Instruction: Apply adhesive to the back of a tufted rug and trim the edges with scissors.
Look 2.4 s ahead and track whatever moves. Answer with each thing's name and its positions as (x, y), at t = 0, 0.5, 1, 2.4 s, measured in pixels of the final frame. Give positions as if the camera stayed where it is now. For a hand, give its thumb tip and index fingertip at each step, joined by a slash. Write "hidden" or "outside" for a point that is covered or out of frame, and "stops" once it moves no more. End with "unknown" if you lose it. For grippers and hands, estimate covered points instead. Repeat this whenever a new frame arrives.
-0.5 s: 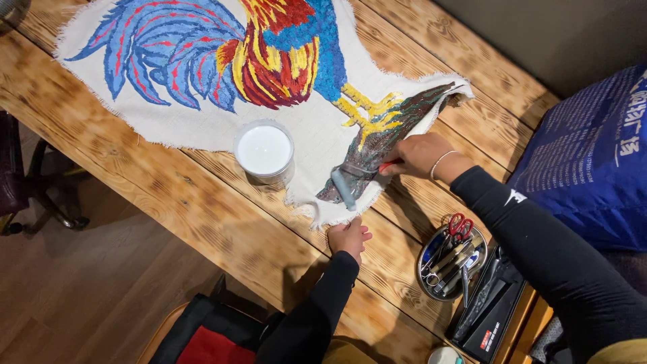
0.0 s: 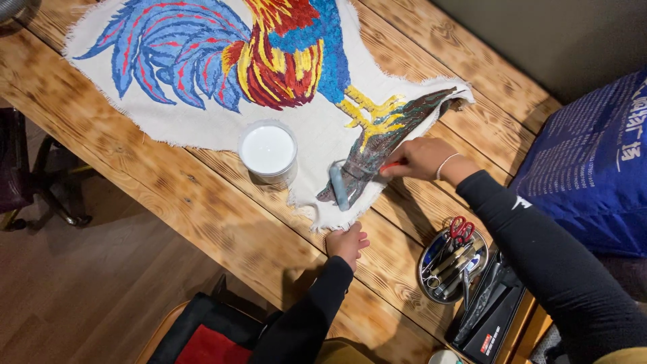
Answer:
small paint roller with red handle: (341, 184) (336, 177) (336, 183) (384, 150)
left hand: (358, 223)/(358, 230) (326, 219)/(323, 229) (329, 227)/(320, 237) (375, 204)/(374, 205)
right hand: (384, 178)/(390, 171) (375, 169)/(382, 162) (375, 174)/(384, 166) (427, 161)/(431, 158)

